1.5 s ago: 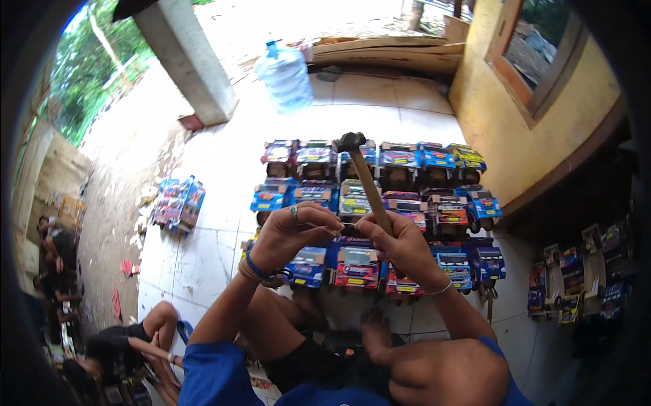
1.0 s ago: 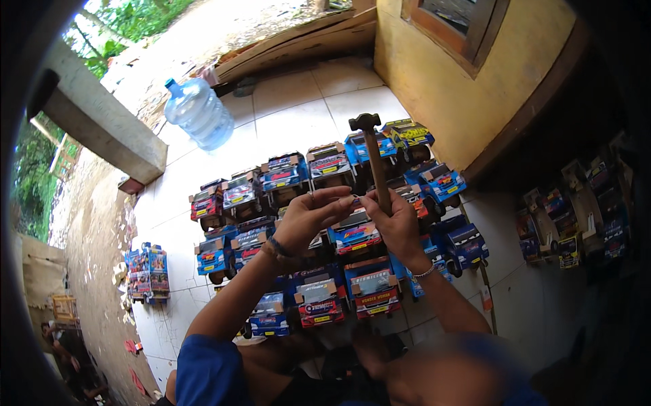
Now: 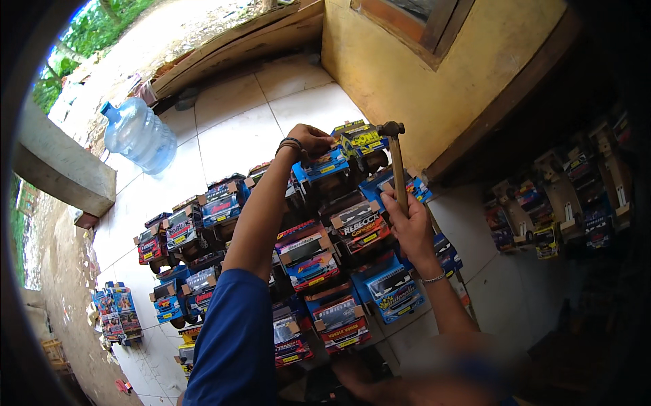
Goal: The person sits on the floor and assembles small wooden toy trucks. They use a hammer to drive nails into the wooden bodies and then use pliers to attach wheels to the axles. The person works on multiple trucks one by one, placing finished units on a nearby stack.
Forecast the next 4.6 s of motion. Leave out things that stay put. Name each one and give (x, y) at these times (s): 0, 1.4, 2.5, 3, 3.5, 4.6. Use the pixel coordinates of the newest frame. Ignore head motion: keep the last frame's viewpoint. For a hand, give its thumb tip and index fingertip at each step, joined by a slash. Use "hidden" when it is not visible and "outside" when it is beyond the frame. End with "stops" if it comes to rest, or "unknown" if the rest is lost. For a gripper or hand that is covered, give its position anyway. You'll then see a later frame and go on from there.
wooden-handled hammer: (398, 173) (369, 159) (364, 161) (362, 152) (274, 235) (260, 303)
left hand: (333, 140)/(329, 140) (336, 138)/(332, 138) (337, 136)/(334, 136) (316, 118)/(312, 117) (161, 353)/(165, 360) (244, 378)/(243, 375)
right hand: (387, 197)/(384, 201) (376, 173)/(376, 152) (371, 175)/(363, 147) (366, 170)/(370, 142) (298, 251)/(278, 222) (299, 319)/(269, 292)

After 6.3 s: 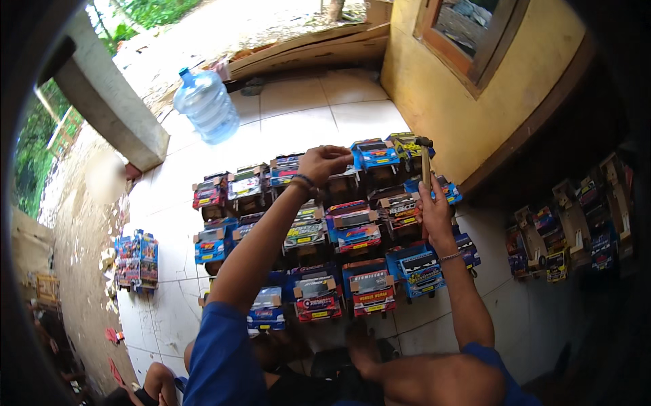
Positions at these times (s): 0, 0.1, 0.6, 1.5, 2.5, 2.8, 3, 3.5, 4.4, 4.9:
wooden-handled hammer: (426, 177) (428, 180) (424, 179) (409, 172) (391, 146) (390, 154) (391, 162) (396, 152) (351, 169) (337, 244)
wooden parts box: (234, 404) (234, 404) (234, 404) (234, 404) (234, 404) (234, 404) (234, 404) (234, 404) (234, 404) (224, 395)
small wooden piece with nail: (351, 155) (360, 147) (363, 148) (360, 149) (360, 150) (360, 150) (361, 150) (361, 150) hidden hidden
left hand: (347, 159)/(344, 155) (362, 145)/(357, 144) (362, 148)/(357, 146) (360, 150)/(355, 147) (360, 148)/(354, 147) (360, 148)/(354, 146) (360, 148)/(355, 147) (361, 149)/(356, 147) (181, 263)/(177, 270) (260, 328)/(249, 330)
right hand: (418, 185)/(422, 172) (424, 188)/(428, 177) (421, 191)/(422, 179) (408, 183)/(411, 170) (400, 166)/(396, 140) (400, 171)/(394, 146) (402, 178)/(393, 154) (404, 170)/(400, 145) (357, 192)/(357, 167) (352, 267)/(344, 237)

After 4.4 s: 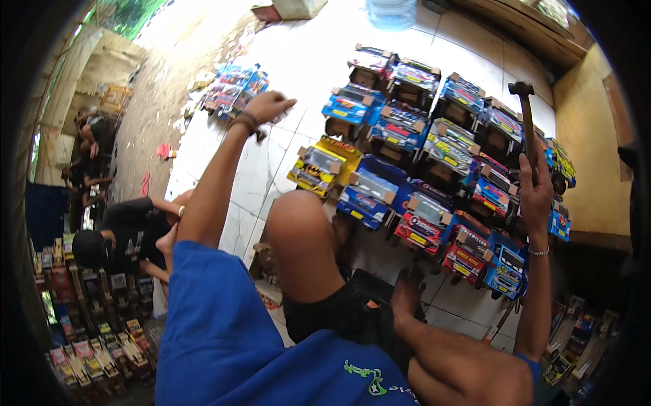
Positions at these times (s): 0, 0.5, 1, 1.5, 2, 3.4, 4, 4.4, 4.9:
wooden-handled hammer: (529, 137) (489, 189) (488, 179) (509, 239) (573, 290) (540, 267) (527, 301) (523, 300) (520, 301)
wooden parts box: (264, 279) (263, 256) (271, 267) (294, 241) (275, 261) stops
left hand: (298, 106)/(286, 112) (328, 213)/(314, 208) (330, 214)/(320, 213) (324, 194)/(316, 192) (277, 165)/(274, 165) (522, 278)/(527, 272) (519, 266)/(513, 260) stops
right hand: (524, 160)/(532, 140) (488, 219)/(497, 188) (482, 220)/(490, 185) (494, 276)/(508, 250) (552, 312)/(563, 287) (532, 278)/(523, 277) (519, 305)/(509, 309) (514, 308)/(505, 311) (511, 316)/(514, 309)

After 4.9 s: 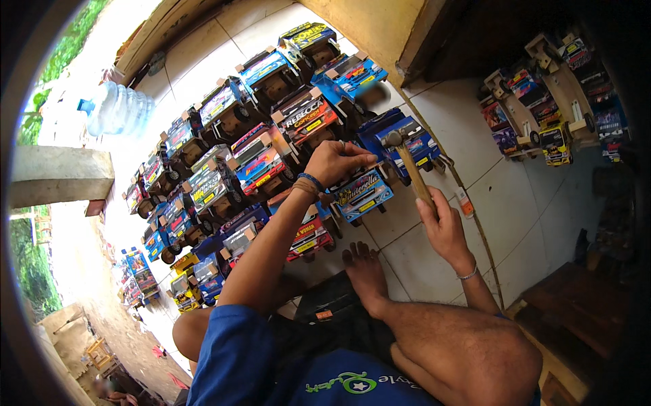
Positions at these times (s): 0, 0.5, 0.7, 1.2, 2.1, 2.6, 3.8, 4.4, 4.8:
wooden-handled hammer: (415, 178) (410, 180) (406, 182) (403, 190) (400, 196) (425, 189) (343, 259) (360, 272) (349, 285)
small wooden piece with nail: hidden hidden hidden hidden hidden hidden hidden (268, 369) (210, 357)
left hand: (372, 159)/(366, 161) (373, 161)/(367, 161) (371, 158)/(366, 160) (371, 159)/(367, 162) (378, 154)/(373, 153) (204, 343)/(212, 327) (286, 340)/(284, 338) (266, 375)/(264, 369) (209, 366)/(202, 357)
right hand: (421, 202)/(422, 188) (421, 208)/(422, 178) (421, 209)/(421, 176) (418, 216)/(412, 188) (420, 218)/(413, 191) (363, 246)/(357, 235) (353, 263)/(343, 248) (365, 273)/(355, 262) (368, 286)/(364, 280)

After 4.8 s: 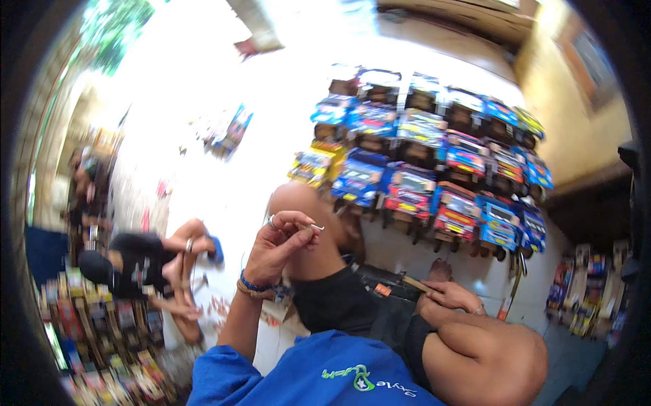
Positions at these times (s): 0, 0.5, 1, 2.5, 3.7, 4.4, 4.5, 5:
wooden-handled hammer: (419, 285) (411, 282) (535, 279) (541, 265) (535, 261) (531, 260) (545, 261) (537, 223)
small wooden piece with nail: (318, 228) (488, 211) (540, 228) (538, 233) (537, 232) (536, 231) (538, 232) hidden
left hand: (304, 234)/(308, 220) (484, 212)/(487, 206) (542, 225)/(538, 223) (542, 229)/(539, 228) (541, 229)/(537, 228) (540, 228)/(537, 227) (541, 228)/(539, 227) (513, 219)/(510, 212)
right hand: (434, 297)/(430, 291) (421, 295)/(414, 281) (533, 296)/(536, 277) (532, 282)/(546, 268) (525, 283)/(541, 266) (522, 283)/(536, 266) (533, 279)/(550, 266) (522, 241)/(538, 226)

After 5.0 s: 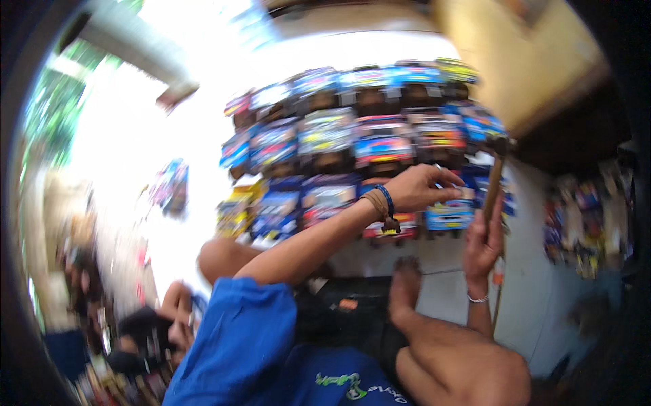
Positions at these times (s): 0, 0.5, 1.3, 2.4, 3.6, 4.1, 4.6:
wooden-handled hammer: (492, 191) (380, 240) (410, 209) (402, 212) (326, 201) (404, 172) (456, 184)
small square wooden piece: hidden hidden hidden hidden (236, 267) (370, 210) (434, 213)
small square wooden piece: hidden hidden hidden hidden (238, 280) (364, 250) (413, 225)
left hand: (457, 198)/(456, 187) (198, 273)/(206, 274) (283, 281)/(281, 280) (297, 278)/(289, 266) (232, 291)/(241, 279) (354, 250)/(371, 208) (408, 224)/(407, 217)
right hand: (478, 218)/(495, 193) (395, 253)/(381, 231) (422, 235)/(418, 210) (416, 232)/(410, 211) (326, 246)/(326, 226) (383, 214)/(377, 209) (447, 212)/(441, 210)

